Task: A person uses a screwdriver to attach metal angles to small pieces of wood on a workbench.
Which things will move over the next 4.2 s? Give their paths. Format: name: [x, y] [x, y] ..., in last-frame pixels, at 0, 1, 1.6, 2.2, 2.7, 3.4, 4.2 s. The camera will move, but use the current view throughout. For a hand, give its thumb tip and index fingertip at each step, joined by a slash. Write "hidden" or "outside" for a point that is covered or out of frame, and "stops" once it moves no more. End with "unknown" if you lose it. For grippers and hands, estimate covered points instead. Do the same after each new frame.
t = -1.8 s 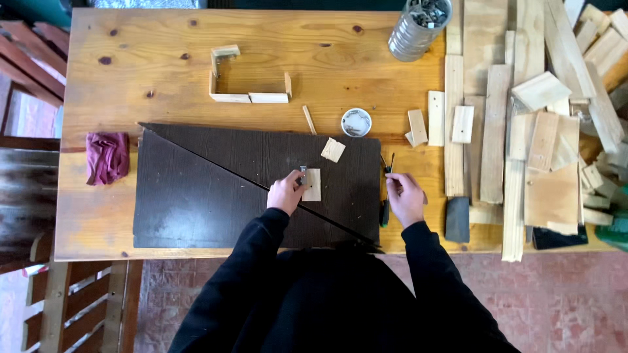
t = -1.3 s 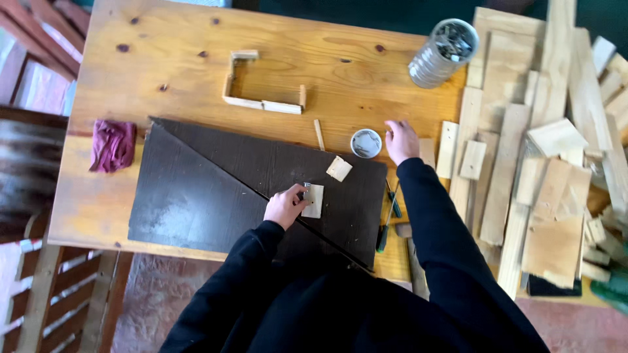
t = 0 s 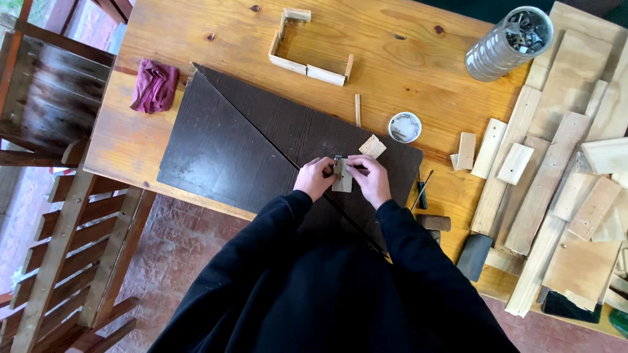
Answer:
right hand: [345, 167]/[347, 163] [337, 164]/[341, 169] [340, 167]/[338, 169] [340, 178]/[342, 162] [339, 179]/[342, 161] [400, 181]/[405, 170] [431, 243]/[437, 251]

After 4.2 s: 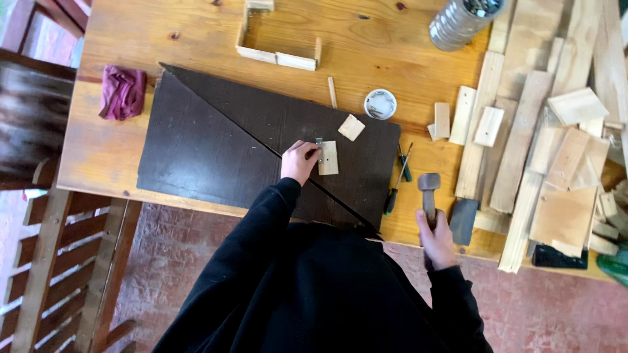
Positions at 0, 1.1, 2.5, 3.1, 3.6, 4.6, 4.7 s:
small sledge hammer with wooden handle: [429, 204] [339, 156] [354, 160] [340, 158] [343, 159] [436, 184] [436, 181]
right hand: [418, 212]/[425, 220] [346, 166]/[352, 159] [357, 170]/[363, 168] [345, 167]/[352, 163] [347, 167]/[354, 166] [430, 195]/[448, 190] [429, 191]/[447, 188]

